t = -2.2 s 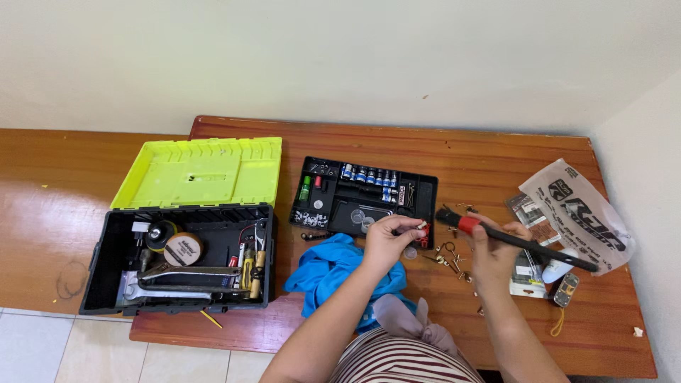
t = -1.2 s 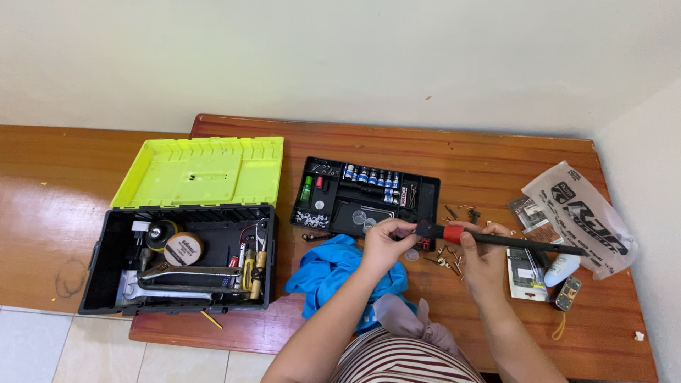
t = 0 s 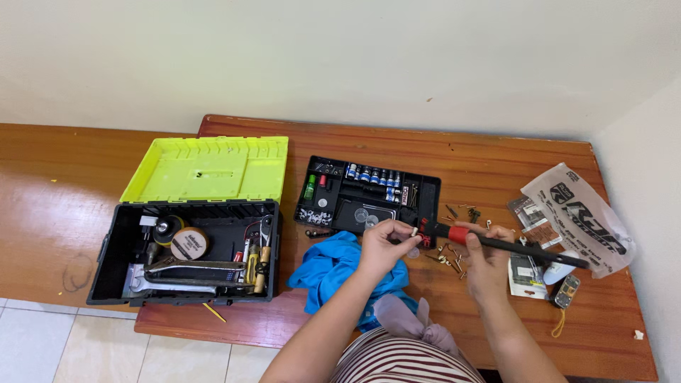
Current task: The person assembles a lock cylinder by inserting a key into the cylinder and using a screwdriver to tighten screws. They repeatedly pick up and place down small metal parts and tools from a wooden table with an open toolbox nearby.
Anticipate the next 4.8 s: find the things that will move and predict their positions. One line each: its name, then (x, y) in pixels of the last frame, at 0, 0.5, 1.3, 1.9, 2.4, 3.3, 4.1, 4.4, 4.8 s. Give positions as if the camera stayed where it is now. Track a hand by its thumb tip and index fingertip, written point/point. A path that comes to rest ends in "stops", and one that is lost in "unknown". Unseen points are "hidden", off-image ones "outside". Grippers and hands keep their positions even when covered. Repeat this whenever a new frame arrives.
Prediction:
black brush with red collar: (507, 246) (515, 256) (484, 265) (499, 261) (496, 263) (485, 258) (548, 297) (568, 325) (567, 336)
small silver nut: (414, 231) (416, 227) hidden hidden hidden hidden (325, 179) hidden hidden
left hand: (418, 238)/(411, 235) (410, 232)/(415, 224) (398, 223)/(402, 226) (401, 232)/(407, 234) (401, 231)/(405, 234) (384, 226)/(382, 217) (327, 183)/(324, 178) (344, 184)/(341, 179) (431, 211)/(434, 201)
right hand: (471, 236)/(488, 234) (474, 240)/(492, 242) (444, 250)/(464, 247) (458, 250)/(477, 248) (452, 252)/(472, 249) (449, 247)/(464, 245) (522, 280)/(535, 282) (552, 307)/(557, 308) (565, 337)/(554, 327)

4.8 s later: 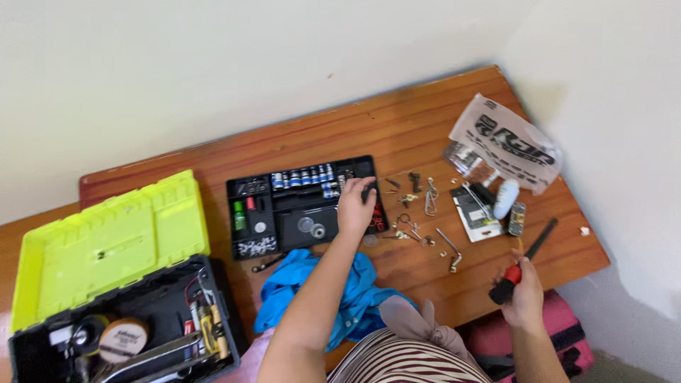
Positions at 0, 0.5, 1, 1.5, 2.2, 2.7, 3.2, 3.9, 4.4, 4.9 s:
black brush with red collar: (526, 259) (542, 277) (558, 289) (523, 259) (440, 244) (408, 266) (430, 258) (432, 281) (432, 273) (438, 227)
dark metal lock part: (414, 182) (414, 182) (409, 175) (423, 199) (342, 268) (334, 263) (338, 259) (344, 259) (338, 265) (335, 267)
left hand: (372, 191)/(371, 180) (379, 193)/(383, 178) (397, 192)/(401, 185) (409, 212)/(407, 203) (348, 254)/(349, 236) (336, 249)/(338, 234) (342, 248)/(345, 234) (346, 250)/(350, 235) (352, 250)/(351, 229) (348, 257)/(333, 221)
right hand: (524, 261)/(513, 254) (527, 290)/(532, 270) (541, 300)/(549, 282) (513, 272)/(508, 260) (374, 246)/(397, 233) (351, 262)/(359, 252) (360, 246)/(372, 239) (365, 242)/(380, 239) (358, 258)/(372, 250) (366, 247)/(376, 234)

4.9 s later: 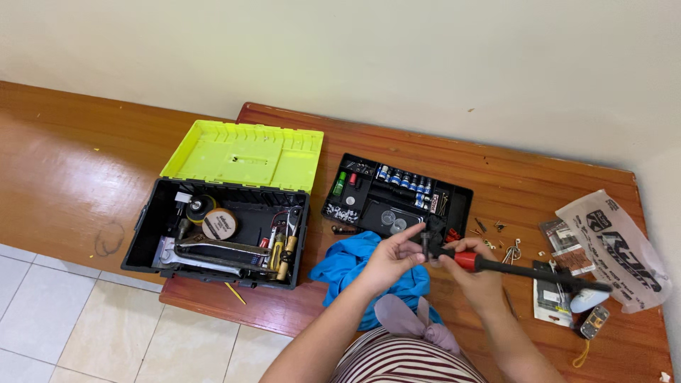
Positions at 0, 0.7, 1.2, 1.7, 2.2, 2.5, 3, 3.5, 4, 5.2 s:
black brush with red collar: (521, 271) (505, 255) (506, 275) (488, 285) (501, 291) (517, 281) (504, 287) (508, 296) (509, 278) (496, 266)
dark metal lock part: (425, 244) (412, 240) (407, 242) (412, 244) (415, 248) (422, 248) (421, 253) (420, 253) (426, 253) (412, 248)
left hand: (423, 258)/(423, 225) (416, 247)/(412, 234) (413, 244)/(400, 243) (409, 242)/(399, 244) (410, 239)/(403, 253) (415, 247)/(407, 258) (417, 247)/(409, 258) (419, 248)/(406, 257) (421, 257)/(403, 260) (419, 254)/(400, 253)
right hand: (442, 259)/(457, 252) (437, 247)/(450, 241) (438, 252)/(452, 246) (434, 253)/(448, 247) (429, 258)/(445, 252) (441, 250)/(460, 245) (438, 252)/(453, 247) (433, 262)/(449, 257) (443, 249)/(458, 244) (439, 245)/(453, 239)

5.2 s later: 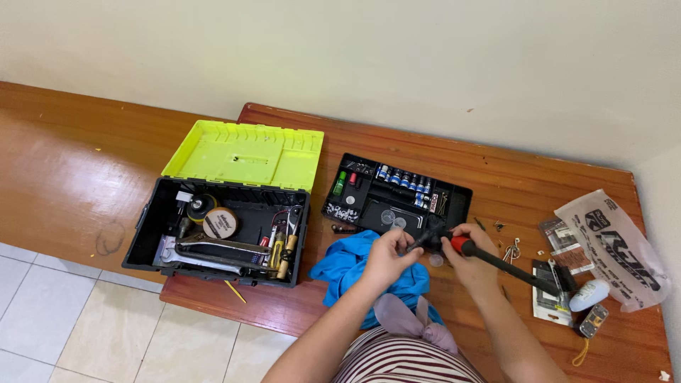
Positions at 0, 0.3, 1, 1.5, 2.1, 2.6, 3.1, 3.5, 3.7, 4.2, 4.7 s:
black brush with red collar: (498, 263) (487, 264) (489, 273) (559, 264) (519, 298) (539, 317) (536, 340) (536, 336) (534, 333) (556, 340) (571, 320)
dark metal lock part: (414, 245) (406, 239) (412, 242) (419, 241) (413, 235) (435, 240) (440, 237) (438, 236) (436, 225) (430, 204) hidden
left hand: (421, 251)/(402, 250) (412, 243)/(395, 245) (416, 249)/(401, 246) (419, 247)/(407, 244) (426, 240)/(422, 229) (447, 247)/(443, 231) (446, 246)/(442, 231) (444, 245)/(440, 230) (443, 232)/(438, 218) (427, 210)/(430, 197) (437, 207)/(439, 194)
right hand: (441, 241)/(454, 236) (432, 246)/(441, 237) (433, 248)/(446, 237) (496, 241)/(507, 236) (496, 307)/(516, 302) (511, 339)/(529, 330) (513, 356)/(532, 345) (515, 354)/(535, 344) (513, 352)/(532, 342) (521, 353)/(541, 340) (535, 334)/(553, 323)

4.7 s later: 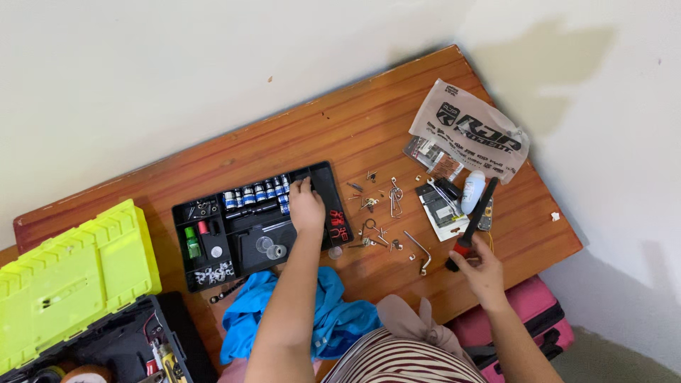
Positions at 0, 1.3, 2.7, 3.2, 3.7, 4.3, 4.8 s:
black brush with red collar: (472, 224) (471, 220) (386, 226) (396, 234) (421, 243) (416, 229) (417, 248)
thin metal pin: hidden (354, 237) hidden hidden (334, 264) (329, 252) (319, 246)
left hand: (314, 191)/(308, 177) (359, 239)/(349, 236) (307, 271)/(298, 265) (316, 269)/(310, 258) (322, 258)/(319, 253) (318, 255)/(324, 245) (311, 249)/(327, 246)
right hand: (452, 255)/(461, 234) (421, 242)/(437, 224) (340, 254)/(350, 234) (349, 257)/(361, 238) (361, 257)/(375, 239) (366, 245)/(379, 226) (356, 260)/(369, 246)

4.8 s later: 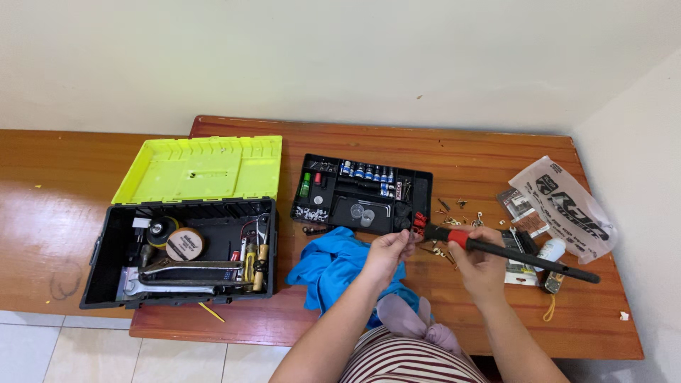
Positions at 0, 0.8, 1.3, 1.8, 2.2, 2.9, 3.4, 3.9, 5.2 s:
black brush with red collar: (511, 254) (494, 255) (539, 275) (559, 285) (564, 287) (583, 311) (579, 317) (542, 276) (494, 254)
short dark screw: (444, 204) (444, 204) (444, 204) (444, 204) (444, 204) hidden hidden (450, 245) hidden
left hand: (405, 233)/(416, 238) (417, 245)/(422, 253) (406, 208)/(403, 201) (395, 191)/(400, 190) (396, 189)/(400, 187) (438, 218)/(438, 216) (444, 224)/(445, 220) (446, 252)/(449, 249) (411, 229)/(419, 221)
right hand: (450, 247)/(470, 237) (451, 256)/(466, 246) (489, 267)/(506, 258) (507, 273)/(528, 267) (511, 273)/(530, 268) (532, 292)/(552, 288) (528, 297)/(548, 293) (488, 261)/(504, 252) (440, 244)/(454, 235)

